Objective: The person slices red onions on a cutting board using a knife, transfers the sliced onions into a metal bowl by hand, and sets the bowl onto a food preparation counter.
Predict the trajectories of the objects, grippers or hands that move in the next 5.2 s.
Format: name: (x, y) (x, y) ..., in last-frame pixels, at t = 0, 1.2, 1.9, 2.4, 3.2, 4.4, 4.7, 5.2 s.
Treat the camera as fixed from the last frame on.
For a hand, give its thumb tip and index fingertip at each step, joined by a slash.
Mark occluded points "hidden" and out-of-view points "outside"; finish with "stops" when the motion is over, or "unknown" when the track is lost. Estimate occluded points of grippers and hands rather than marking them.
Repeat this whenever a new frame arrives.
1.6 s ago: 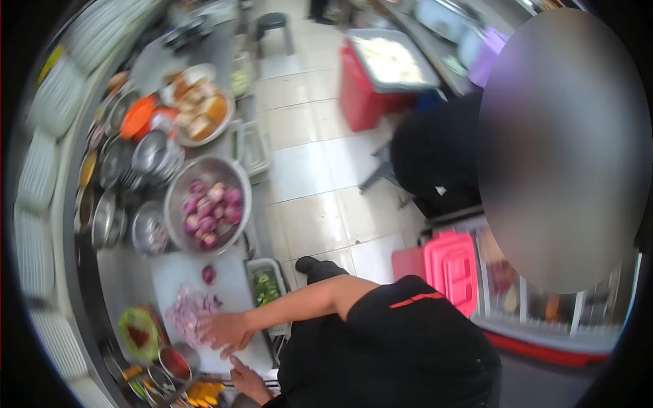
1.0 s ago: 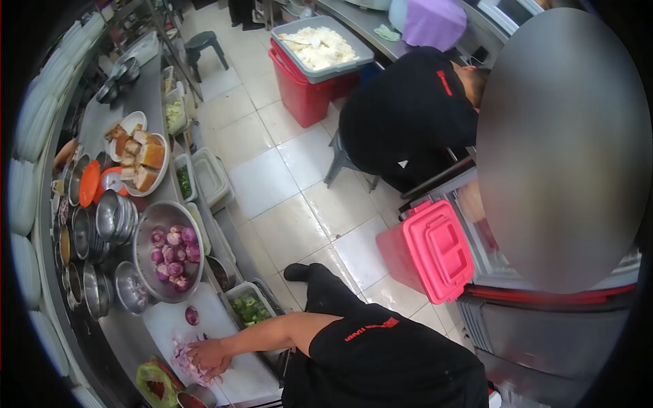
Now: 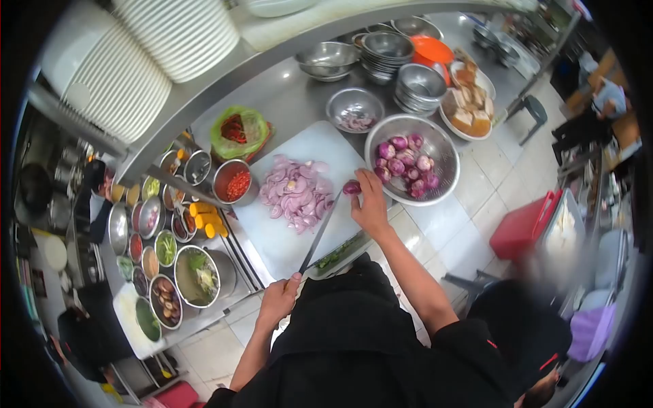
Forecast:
yellow-handled knife: (317, 238) (313, 238) (316, 236) (318, 235) (320, 223) (324, 218) stops
red onion half: (351, 188) (339, 208) stops
left hand: (294, 271)/(291, 294) (296, 268)/(291, 288) (300, 265)/(293, 281) (302, 264)/(295, 278) (300, 251)/(294, 271) (307, 248)/(300, 266) stops
right hand: (356, 193)/(358, 170) (338, 209)/(337, 196) (339, 208)/(337, 195) (338, 209)/(338, 197) stops

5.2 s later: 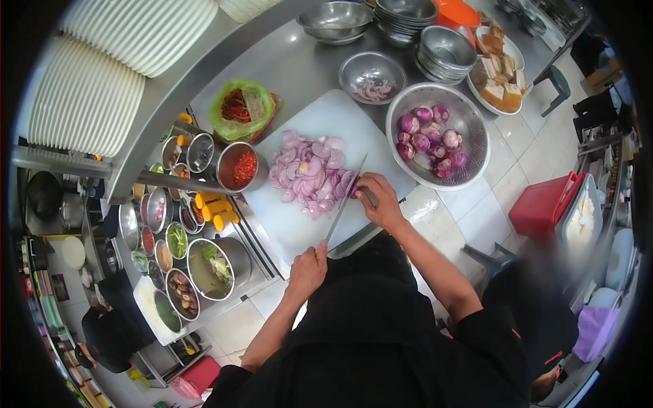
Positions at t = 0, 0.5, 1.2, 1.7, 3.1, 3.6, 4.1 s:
yellow-handled knife: (343, 205) (341, 216) (341, 215) (347, 201) (337, 199) (313, 188) (303, 206)
red onion half: (358, 191) (358, 191) (360, 193) (359, 192) (362, 184) (352, 178) hidden
left hand: (323, 241)/(316, 257) (324, 254)/(314, 268) (322, 256)/(314, 271) (325, 240)/(318, 258) (319, 227)/(320, 252) (305, 222)/(293, 237) (303, 235)/(286, 247)
right hand: (359, 190)/(360, 181) (360, 191)/(361, 181) (361, 191)/(362, 182) (362, 190)/(363, 181) (366, 193)/(364, 180) (357, 188)/(353, 173) (314, 194)/(314, 183)

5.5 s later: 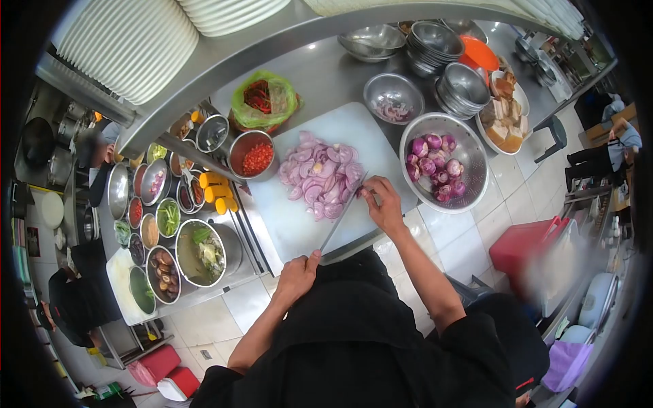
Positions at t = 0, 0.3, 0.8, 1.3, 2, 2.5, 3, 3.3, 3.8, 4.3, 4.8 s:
yellow-handled knife: (339, 219) (338, 217) (341, 221) (345, 212) (288, 228) (249, 218) (271, 208) (277, 206) (280, 208) (275, 196) (288, 197)
handful of onion slices: hidden hidden hidden hidden hidden hidden hidden (318, 152) (391, 92) (387, 102) (388, 105)
left hand: (315, 248)/(310, 269) (312, 248)/(310, 270) (315, 255)/(309, 275) (322, 244)/(313, 262) (270, 265)/(258, 277) (256, 245)/(258, 263) (265, 236)/(267, 255) (274, 236)/(277, 257) (278, 237)/(284, 259) (274, 213)/(271, 235) (278, 217)/(270, 237)
right hand: (365, 190)/(365, 182) (366, 189)/(365, 184) (366, 189)/(366, 183) (365, 188)/(366, 183) (328, 184)/(331, 160) (310, 193)/(291, 158) (314, 173)/(301, 161) (316, 161)/(313, 151) (385, 89)/(388, 84) (376, 103)/(385, 89) (397, 93)/(395, 84)

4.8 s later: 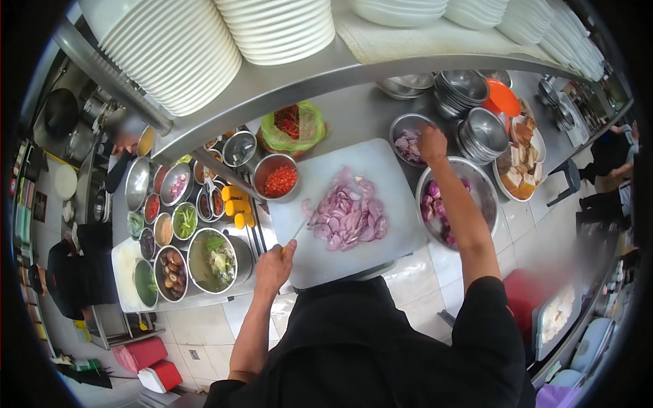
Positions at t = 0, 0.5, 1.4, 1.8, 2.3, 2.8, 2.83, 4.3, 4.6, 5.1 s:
pile of sliced red onion: (346, 211) (343, 213) (338, 204) (342, 208) (342, 208) (342, 208) (342, 208) (342, 221) (349, 225) (349, 225)
handful of onion slices: hidden hidden (344, 204) (369, 168) (412, 127) (414, 134) (414, 134) (415, 139) (415, 139) hidden
handful of onion slices: hidden hidden hidden hidden hidden hidden hidden (331, 212) (349, 193) (409, 117)
left hand: (294, 240)/(283, 257) (297, 256)/(290, 274) (298, 255)/(294, 276) (298, 256)/(297, 277) (299, 258)/(298, 278) (306, 245)/(297, 263) (305, 243)/(296, 261) (294, 257)/(292, 276) stops
right hand: (421, 133)/(420, 125) (338, 251)/(355, 202) (338, 214)/(337, 200) (358, 175)/(360, 167) (407, 134)/(413, 121) (410, 123)/(414, 119) (408, 124)/(412, 119) (326, 218)/(322, 207) (339, 200)/(339, 188) (402, 121)/(407, 110)

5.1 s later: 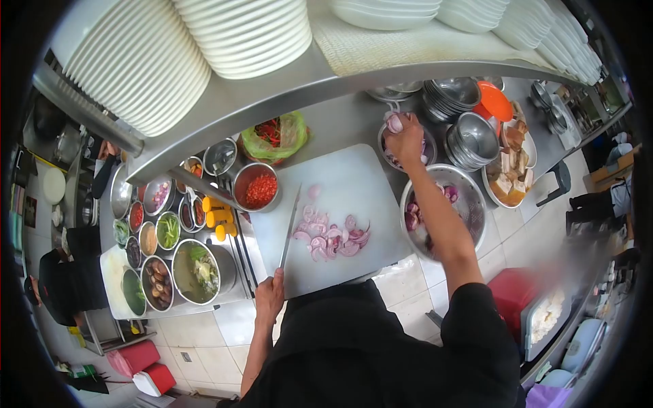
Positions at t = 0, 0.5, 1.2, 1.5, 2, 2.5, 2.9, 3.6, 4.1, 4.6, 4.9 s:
yellow-handled knife: (290, 233) (290, 232) (286, 227) (304, 232) (296, 231) (302, 241) (298, 233) (282, 252) (287, 265) (275, 262) (281, 263)
pile of sliced red onion: (331, 235) (331, 235) (331, 235) (331, 235) (331, 235) (331, 235) (331, 237) (322, 227) (319, 229) (324, 227) (319, 224)
handful of onion slices: (395, 123) (397, 135) (396, 142) (401, 146) stops
left hand: (278, 266)/(279, 286) (280, 266)/(281, 286) (277, 255)/(270, 272) (289, 257)/(277, 270) (279, 262)/(270, 277) (290, 268)/(278, 280) (281, 263)/(270, 275) (264, 272)/(272, 296) (269, 276)/(274, 302) (256, 284)/(262, 310) (263, 284)/(271, 308)
right hand: (388, 127)/(392, 116) (390, 142)/(396, 130) (395, 126)/(397, 119) (359, 215)/(359, 203) (401, 125)/(417, 112) (359, 192)/(367, 169) (322, 260)/(348, 212) (323, 234)/(340, 211) (293, 235)/(307, 206) (334, 217)/(339, 200) (311, 222)/(327, 203)

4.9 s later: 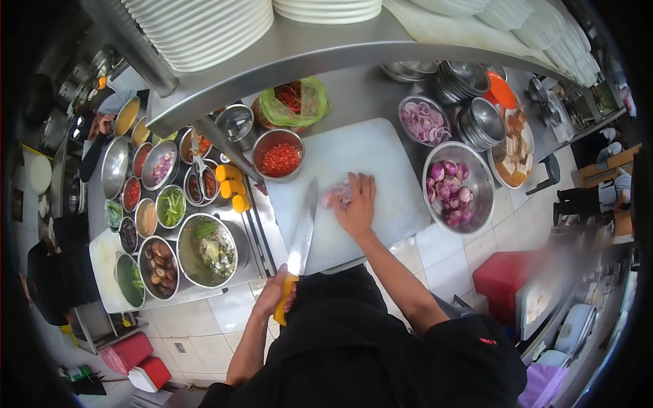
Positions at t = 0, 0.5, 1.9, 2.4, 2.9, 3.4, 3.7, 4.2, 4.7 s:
yellow-handled knife: (302, 237) (318, 248) (368, 173) (319, 212) (305, 241) (337, 257) (352, 251) (415, 164) (412, 161)
pile of sliced red onion: (342, 195) (334, 193) (423, 113) (425, 119) stops
left hand: (284, 260)/(292, 287) (302, 258)/(306, 287) (350, 201)/(360, 232) (310, 243)/(315, 271) (290, 269)/(302, 291) (322, 267)/(325, 294) (336, 260)/(337, 288) (404, 170)/(403, 202) (397, 171)/(397, 204)
right hand: (335, 193)/(352, 173) (326, 192)/(331, 179) (412, 112)/(413, 101) (410, 116)/(408, 108) (352, 209)/(342, 199) (346, 201)/(352, 181) (370, 200)/(374, 173) (429, 105)/(428, 90) (418, 102)/(417, 95)

